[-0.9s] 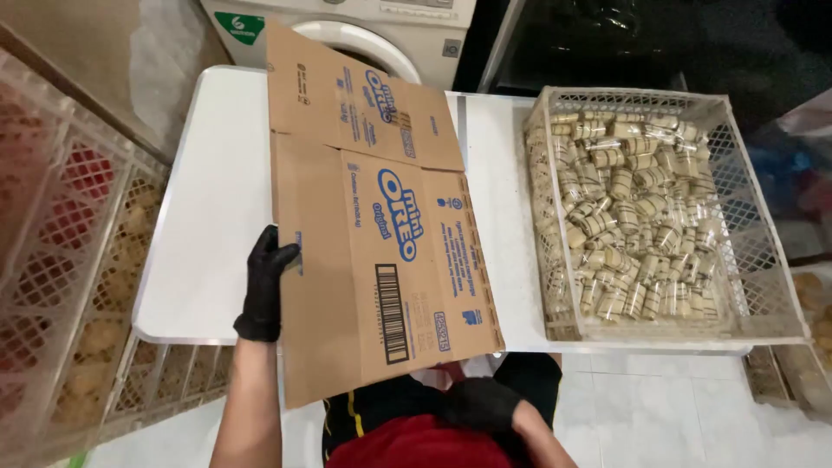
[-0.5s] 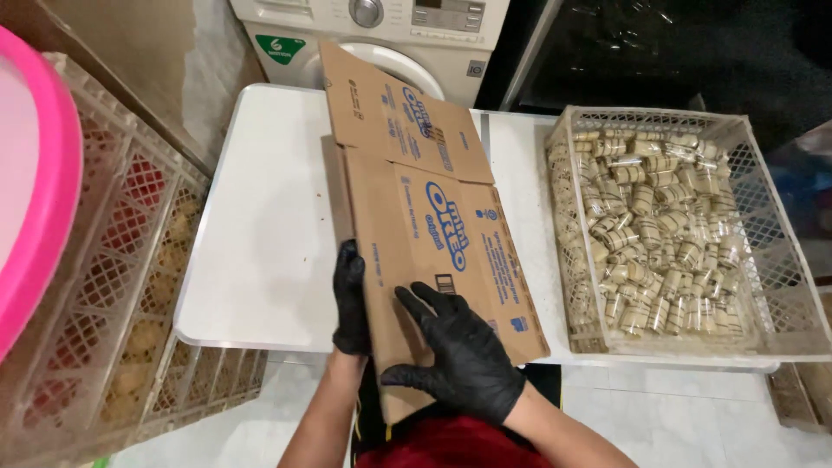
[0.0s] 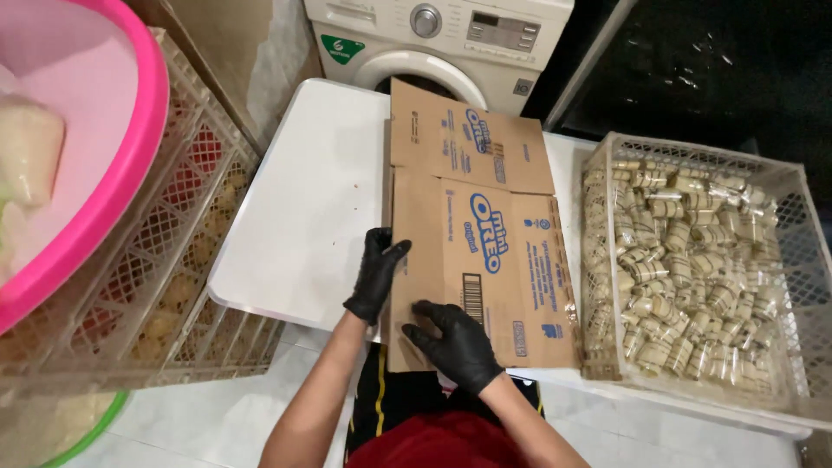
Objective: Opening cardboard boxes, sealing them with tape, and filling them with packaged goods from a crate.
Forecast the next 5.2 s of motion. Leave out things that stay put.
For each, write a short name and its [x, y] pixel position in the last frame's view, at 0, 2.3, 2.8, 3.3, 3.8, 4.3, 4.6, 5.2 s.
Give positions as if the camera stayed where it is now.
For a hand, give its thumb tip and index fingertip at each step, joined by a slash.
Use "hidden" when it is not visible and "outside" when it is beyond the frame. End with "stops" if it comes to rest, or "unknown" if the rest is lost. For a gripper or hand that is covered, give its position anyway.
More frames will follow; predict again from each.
Mini Oreo cardboard box: [478, 227] [465, 240] [465, 240] [465, 240] [465, 240] [467, 233] [464, 228] [500, 204]
roll of clear packing tape: hidden outside outside outside [316, 200] [328, 206] stops
red utility knife: hidden outside outside outside [312, 186] [326, 201] stops
left hand: [403, 244]/[388, 234] outside outside [331, 34]/[322, 2] [320, 234]/[315, 219] [373, 234]/[361, 217] [403, 219]/[377, 205] [420, 161]/[429, 147]

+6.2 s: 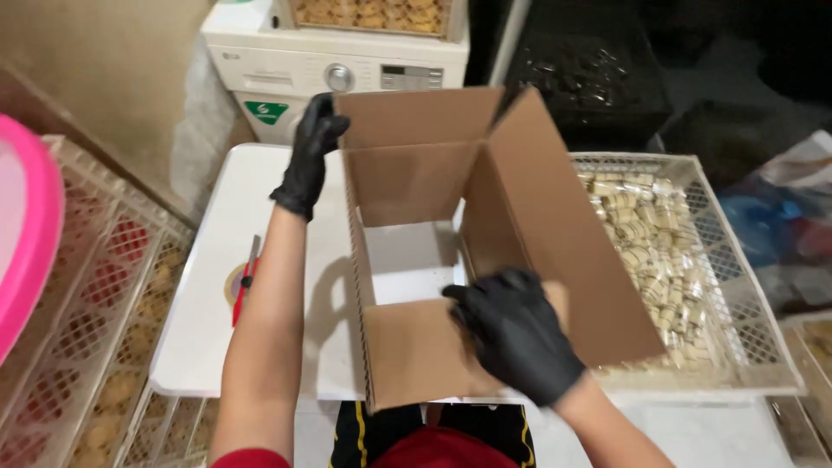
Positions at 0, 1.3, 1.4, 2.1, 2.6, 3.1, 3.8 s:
Mini Oreo cardboard box: [468, 247] [465, 286] [476, 275] [454, 284] [462, 269] [467, 260] [465, 259]
red utility knife: [244, 283] [244, 283] [244, 283] [244, 283] [253, 272] [305, 269] [323, 283]
left hand: [339, 119]/[338, 100] [392, 143]/[387, 120] [401, 162]/[393, 142] [399, 157]/[400, 139] [255, 253]/[247, 247] [307, 279]/[307, 286] [289, 270]/[240, 260]
right hand: [465, 314]/[453, 292] [459, 178]/[461, 168] [607, 195]/[602, 162] [469, 326]/[475, 284] [481, 324]/[464, 289] [505, 326]/[479, 306] [534, 335]/[505, 299]

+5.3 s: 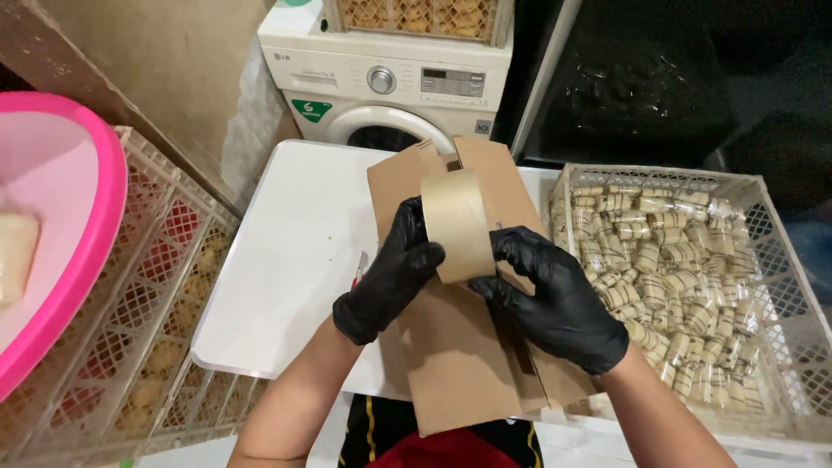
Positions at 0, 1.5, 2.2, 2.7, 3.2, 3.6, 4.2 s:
roll of clear packing tape: [458, 226] [469, 262] [472, 253] [481, 244] [500, 260] [490, 253] [477, 240]
left hand: [446, 243]/[425, 185] [482, 316]/[449, 206] [482, 250]/[439, 173] [480, 188]/[472, 175] [468, 130]/[462, 123] [435, 117]/[432, 113] [417, 131]/[425, 129]
right hand: [478, 288]/[478, 235] [515, 275]/[517, 255] [514, 221]/[491, 204] [510, 199]/[529, 165] [495, 269]/[493, 243] [474, 286]/[483, 261] [465, 291]/[484, 264]

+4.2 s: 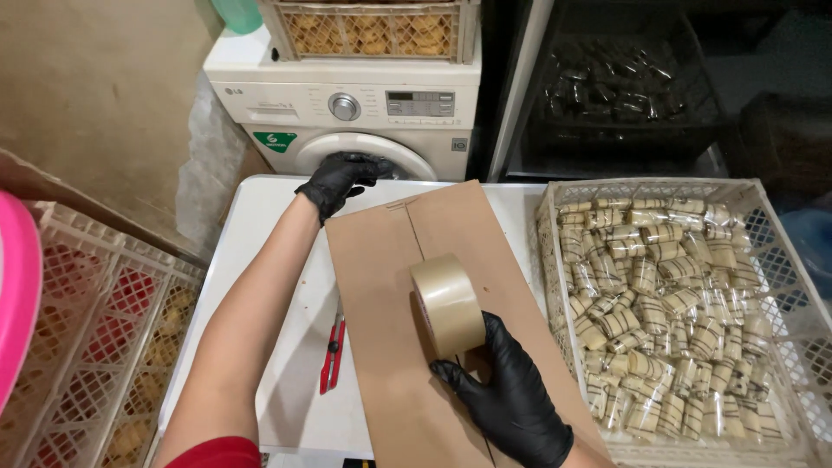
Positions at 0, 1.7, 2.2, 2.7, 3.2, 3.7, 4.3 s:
Mini Oreo cardboard box: [449, 331] [456, 354] [469, 350] [458, 344] [458, 339] [452, 333] [460, 337]
roll of clear packing tape: [447, 306] hidden hidden outside outside outside outside
left hand: [380, 168]/[389, 165] [503, 228]/[496, 210] [522, 335]/[550, 313] [522, 331]/[549, 312] [516, 329]/[543, 310] [455, 265]/[442, 207] [447, 280]/[422, 207]

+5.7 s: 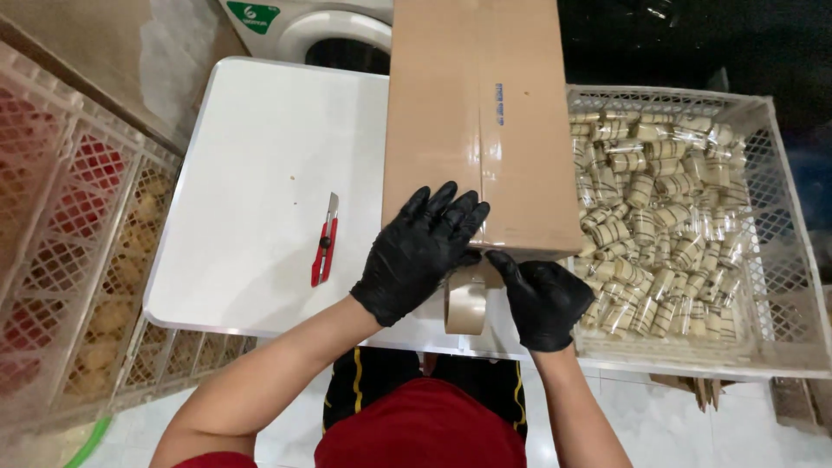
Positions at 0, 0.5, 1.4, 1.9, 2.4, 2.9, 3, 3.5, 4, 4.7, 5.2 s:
Mini Oreo cardboard box: [478, 130] [465, 140] stops
roll of clear packing tape: [465, 300] [465, 300] [465, 300] [465, 300] [468, 312] [466, 317] [467, 319] [445, 385] [453, 174] [439, 167] [437, 165]
red utility knife: [325, 242] [325, 242] [404, 313] [564, 285] [503, 278] [484, 273] [482, 273] [506, 298] [482, 293] stops
left hand: [478, 249]/[487, 208] [409, 260]/[397, 223] [398, 351]/[389, 313] [463, 311]/[442, 276] [481, 307]/[460, 275] [478, 312]/[460, 281] [477, 312]/[459, 282] [450, 358]/[444, 330] [461, 161]/[437, 128] [445, 146]/[423, 116] [450, 151]/[429, 123]
right hand: [488, 256]/[514, 276] [518, 278]/[521, 285] [395, 358]/[394, 315] [568, 293]/[567, 269] [519, 280]/[514, 258] [499, 282]/[501, 258] [495, 283]/[501, 265] [506, 296]/[525, 293] [468, 299]/[469, 291] [461, 264]/[454, 248] [455, 269]/[454, 245]

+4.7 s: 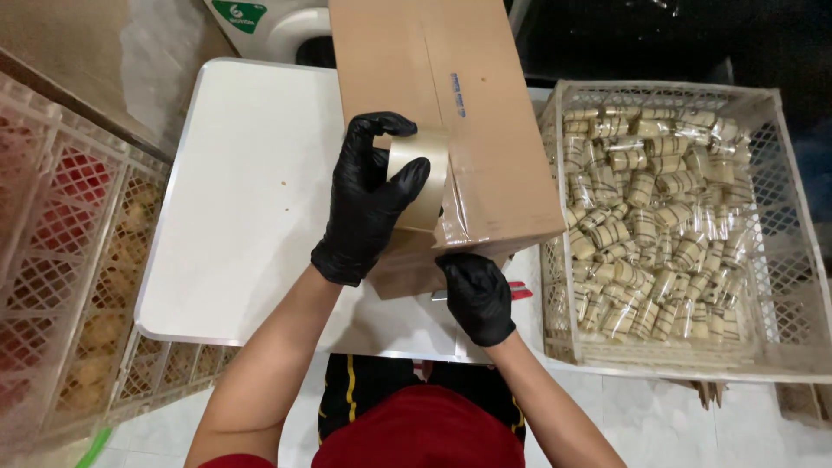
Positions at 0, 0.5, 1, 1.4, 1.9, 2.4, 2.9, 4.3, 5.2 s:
Mini Oreo cardboard box: [445, 137] [445, 137] [427, 135] [398, 119] [409, 94] [431, 125] [431, 125] [457, 134] [468, 131]
roll of clear packing tape: [416, 178] [415, 176] [378, 180] [289, 193] [174, 309] [286, 320] [299, 304] [292, 284] [375, 269]
left hand: [422, 156]/[397, 127] [428, 161]/[404, 133] [377, 160]/[355, 136] [247, 169]/[231, 148] [103, 315]/[102, 295] [285, 317]/[265, 301] [301, 323]/[287, 280] [284, 261]/[283, 262] [397, 239]/[411, 213]
right hand: [450, 271]/[442, 255] [444, 275]/[442, 252] [486, 252]/[499, 251] [469, 233]/[483, 220] [460, 170]/[434, 147] [353, 279]/[349, 282] [285, 315]/[308, 297] [394, 7]/outside [550, 60]/[589, 44]

